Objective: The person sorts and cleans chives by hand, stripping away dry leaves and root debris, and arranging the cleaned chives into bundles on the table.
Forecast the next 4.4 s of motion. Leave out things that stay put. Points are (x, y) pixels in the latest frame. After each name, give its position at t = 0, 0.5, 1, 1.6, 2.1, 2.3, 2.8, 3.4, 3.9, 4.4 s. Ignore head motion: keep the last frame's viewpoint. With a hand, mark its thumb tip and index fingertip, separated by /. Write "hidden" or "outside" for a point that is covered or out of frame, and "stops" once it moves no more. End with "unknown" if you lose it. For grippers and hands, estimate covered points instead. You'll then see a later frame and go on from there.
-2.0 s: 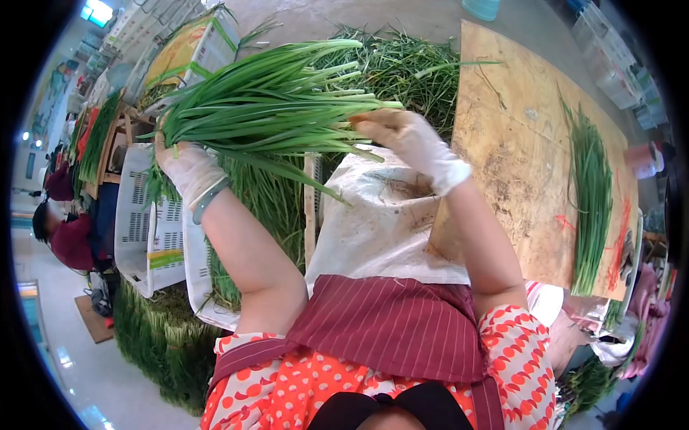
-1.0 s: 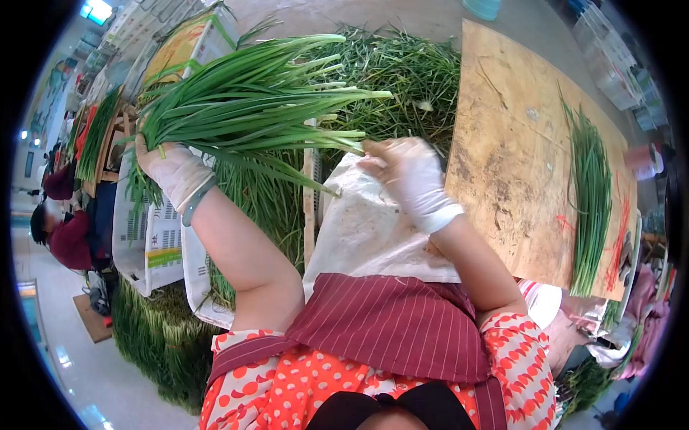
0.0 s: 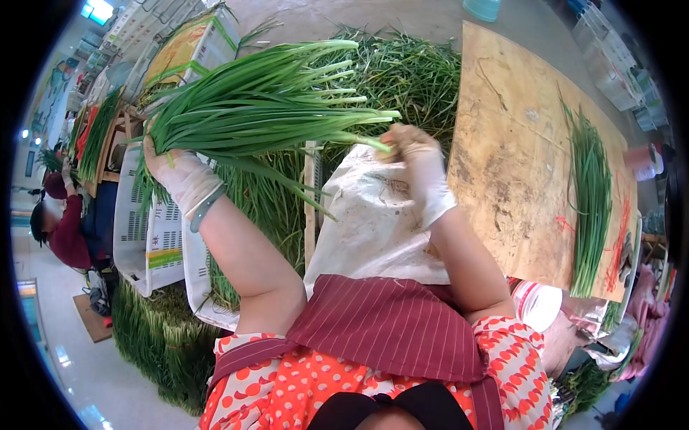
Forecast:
large bunch of green chives: (253, 105) (249, 107) (243, 108) (230, 115) (223, 125) (220, 126) (225, 119) (185, 165) (234, 116) (565, 112)
left hand: (151, 134)/(153, 117) (147, 134)/(158, 108) (138, 136)/(151, 106) (111, 149)/(117, 118) (102, 167)/(102, 125) (97, 174)/(94, 138) (101, 165)/(97, 138) (99, 198)/(99, 172) (114, 124)/(119, 94) outside
right hand: (393, 126)/(381, 137) (359, 142)/(355, 131) (411, 102)/(407, 112) (359, 134)/(347, 125) (344, 155)/(336, 156) (348, 147)/(340, 151) (377, 146)/(365, 143) (527, 128)/(541, 118) (507, 180)/(525, 162) (618, 240)/(628, 227)

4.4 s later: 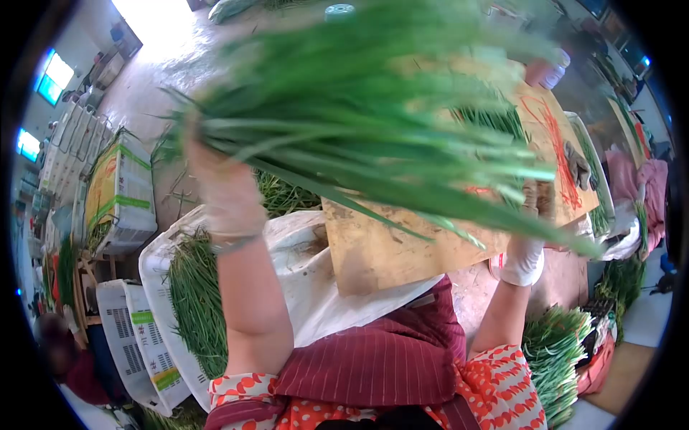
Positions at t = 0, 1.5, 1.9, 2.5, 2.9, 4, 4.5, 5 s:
large bunch of green chives: (350, 118) (342, 171) (365, 155) (388, 155) (360, 146) (290, 140) (341, 127) (376, 164)
left hand: (187, 118)/(211, 94) (270, 131)/(276, 126) (324, 79)/(333, 80) (371, 226)/(353, 206) (363, 187)/(368, 184) (286, 168)/(295, 163) (351, 181)/(345, 164) (356, 209)/(357, 215)
right hand: (526, 180)/(533, 156) (437, 126)/(434, 120) (418, 190)/(420, 173) (438, 183)/(458, 163) (366, 198)/(386, 176) (301, 167)/(309, 150) (372, 170)/(380, 148) (411, 230)/(419, 216)

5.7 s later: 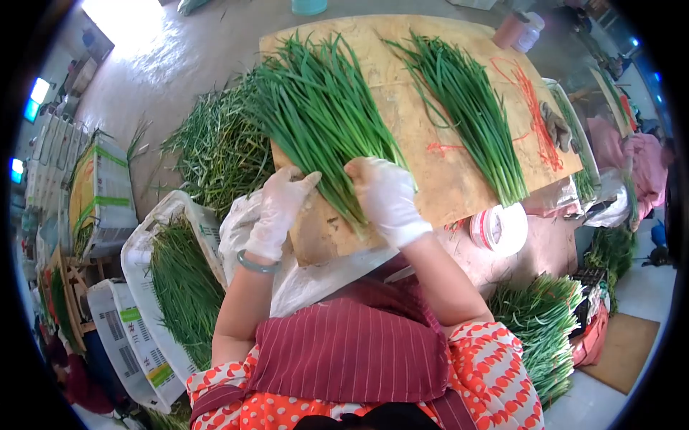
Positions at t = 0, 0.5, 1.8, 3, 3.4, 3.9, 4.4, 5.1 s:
large bunch of green chives: (323, 116) (328, 125) (327, 123) (324, 123) (326, 128) (324, 122) (321, 112) (298, 123)
left hand: (317, 177)/(307, 184) (303, 176)/(302, 177) (306, 174)/(308, 178) (295, 165)/(305, 171) (301, 169)/(301, 158) (320, 168)/(267, 146) (313, 185)/(268, 150) (314, 188)/(260, 155)
right hand: (354, 171)/(355, 173) (352, 146)/(351, 145) (335, 172)/(346, 165) (337, 191)/(340, 191) (352, 196)/(359, 183) (353, 182)/(360, 178) (313, 155)/(318, 145) (320, 105)/(323, 103)

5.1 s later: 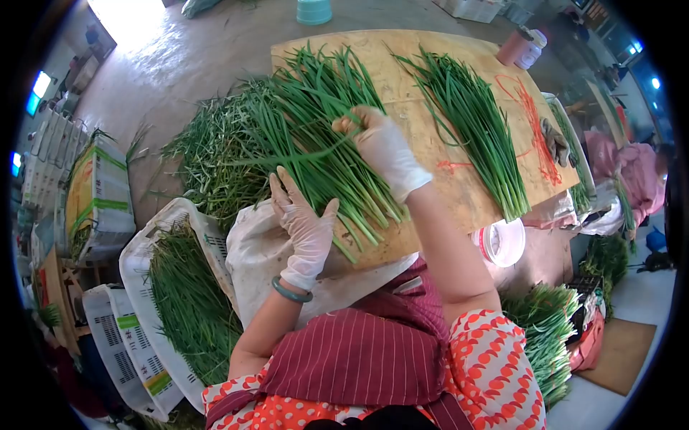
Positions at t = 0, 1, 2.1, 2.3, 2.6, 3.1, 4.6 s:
large bunch of green chives: (318, 138) (338, 138) (343, 142) (344, 144) (346, 138) (349, 139) (361, 141)
left hand: (331, 203)/(280, 169) (343, 196)/(344, 190) (359, 198)/(357, 182) (360, 196)/(355, 184) (352, 193)/(355, 181) (349, 196)/(363, 186) (352, 187)/(356, 151)
right hand: (343, 122)/(344, 119) (400, 171)/(413, 142) (429, 173)/(436, 170) (397, 186)/(407, 167) (404, 189)/(405, 189) (400, 199)/(404, 189) (444, 177)/(434, 175)

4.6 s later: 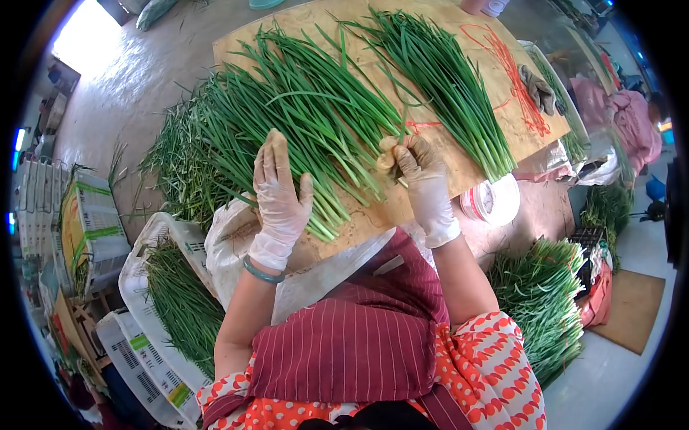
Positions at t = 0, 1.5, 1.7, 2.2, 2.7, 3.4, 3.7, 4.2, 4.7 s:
large bunch of green chives: (293, 124) (287, 123) (285, 122) (283, 121) (285, 121) (286, 116) (284, 119) (273, 114) (268, 116)
left hand: (299, 174)/(290, 135) (313, 172)/(327, 162) (313, 171)/(328, 159) (330, 174)/(341, 148) (326, 169)/(337, 140) (326, 169)/(339, 146) (334, 176)/(346, 154) (334, 171)/(330, 158) (330, 166)/(326, 157)
right hand: (397, 145)/(384, 145) (355, 154)/(352, 141) (360, 138)/(363, 135) (349, 160)/(347, 156) (356, 174)/(354, 167) (378, 141)/(363, 145) (347, 169)/(335, 176) outside (312, 82)/(309, 75)

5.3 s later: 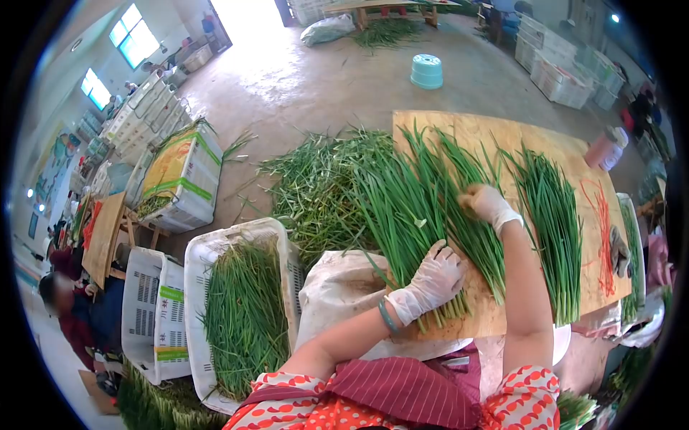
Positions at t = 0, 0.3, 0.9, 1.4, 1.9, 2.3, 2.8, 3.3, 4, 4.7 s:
large bunch of green chives: (422, 210) (435, 220) (447, 228) (450, 231) (448, 231) (448, 232) (451, 235) (452, 233) (447, 231) (447, 231)
left hand: (461, 277)/(462, 266) (458, 271)/(460, 259) (455, 267)/(484, 247) (451, 275)/(472, 272) (453, 275)/(466, 276) (454, 274)/(464, 275) (466, 284)/(482, 278) (458, 270)/(469, 269) (456, 277)/(474, 265) (455, 274)/(480, 253)
right hand: (465, 190)/(465, 193) (496, 181)/(493, 179) (478, 287)/(491, 253) (509, 284)/(516, 271) (477, 295)/(482, 292) (482, 287)/(484, 287) (494, 290)/(493, 290) (498, 300)/(494, 292) (478, 284)/(478, 286) (477, 297)/(486, 287)

